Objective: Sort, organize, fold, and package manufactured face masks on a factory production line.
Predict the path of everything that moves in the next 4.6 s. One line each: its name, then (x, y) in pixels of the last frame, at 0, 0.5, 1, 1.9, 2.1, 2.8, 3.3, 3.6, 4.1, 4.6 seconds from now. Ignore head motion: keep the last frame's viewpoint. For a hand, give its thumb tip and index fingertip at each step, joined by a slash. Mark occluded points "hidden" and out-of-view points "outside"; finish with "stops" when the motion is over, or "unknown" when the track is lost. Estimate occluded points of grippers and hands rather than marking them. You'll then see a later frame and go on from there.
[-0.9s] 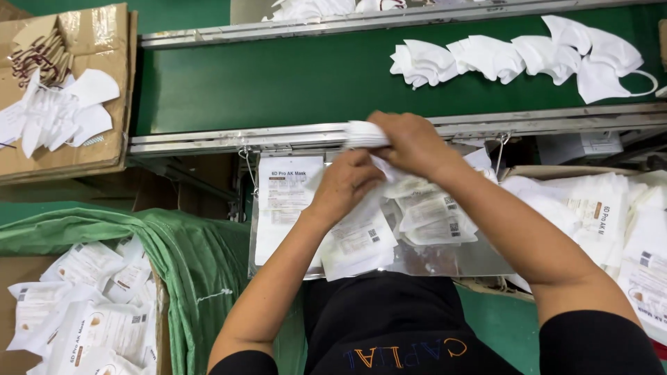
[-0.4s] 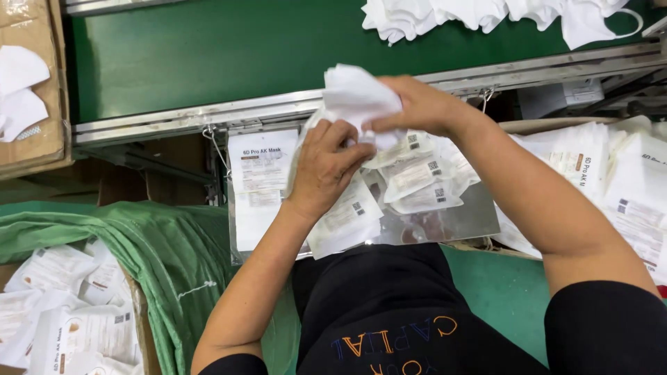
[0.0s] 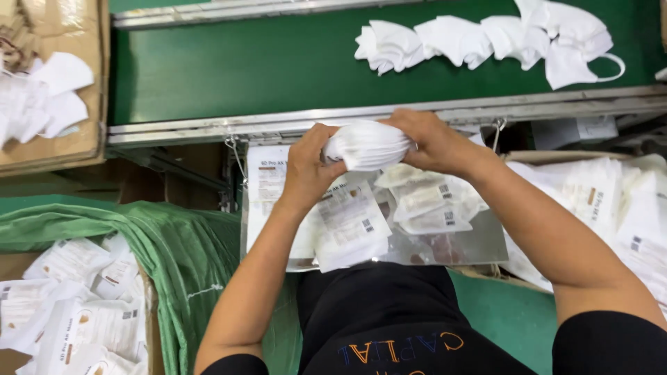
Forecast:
stack of folded white masks: (367, 145) (367, 168) hidden hidden hidden hidden hidden hidden hidden hidden
printed mask pouch: (344, 203) (359, 198) (374, 196) (372, 148) (394, 154) hidden hidden hidden hidden hidden
bunch of filled mask pouches: (429, 198) (429, 198) (429, 198) (429, 198) (459, 187) (363, 189) (73, 323) (19, 358) hidden hidden
fanned stack of white masks: (389, 46) (389, 46) (389, 46) (389, 46) (389, 46) (389, 46) (389, 46) (389, 46) (299, 74) (341, 69)
small stack of white masks: (454, 41) (454, 41) (454, 41) (454, 41) (454, 41) (454, 41) (454, 41) (454, 41) (337, 40) hidden
small stack of white masks: (515, 41) (515, 41) (515, 41) (515, 41) (515, 41) (515, 41) (515, 41) (515, 41) (515, 41) outside
left hand: (357, 165)/(344, 126) (373, 180)/(361, 156) (372, 186)/(368, 175) (345, 127)/(356, 136) (384, 147)/(373, 155) (342, 182)/(308, 146) (49, 362)/(26, 371) (69, 234)/(55, 225) (300, 95)/(275, 88) (323, 104)/(301, 81)
right hand: (394, 160)/(380, 131) (388, 182)/(380, 172) (383, 197)/(372, 183) (490, 179)/(498, 174) (467, 190)/(488, 182) (494, 155)/(489, 137) (133, 284)/(107, 242) (324, 137)/(324, 123) (349, 93)/(349, 80) (397, 99)/(399, 72)

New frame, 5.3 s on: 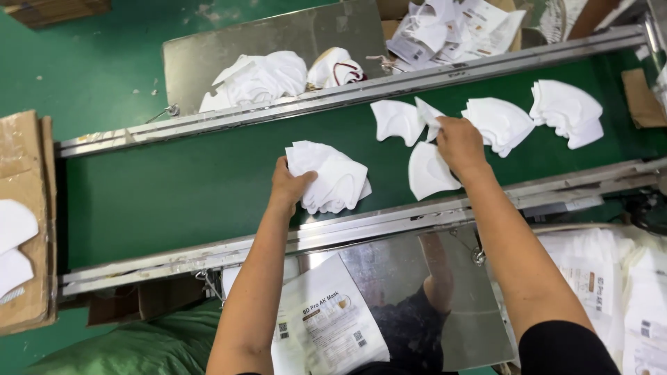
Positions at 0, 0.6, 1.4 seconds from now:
fanned stack of white masks: (328, 177) (314, 166) (338, 164)
left hand: (314, 173)/(296, 157) (294, 159)/(297, 159) (305, 157)/(308, 157)
right hand: (441, 130)/(437, 118) (332, 186)/(325, 164) (342, 163)/(350, 154)

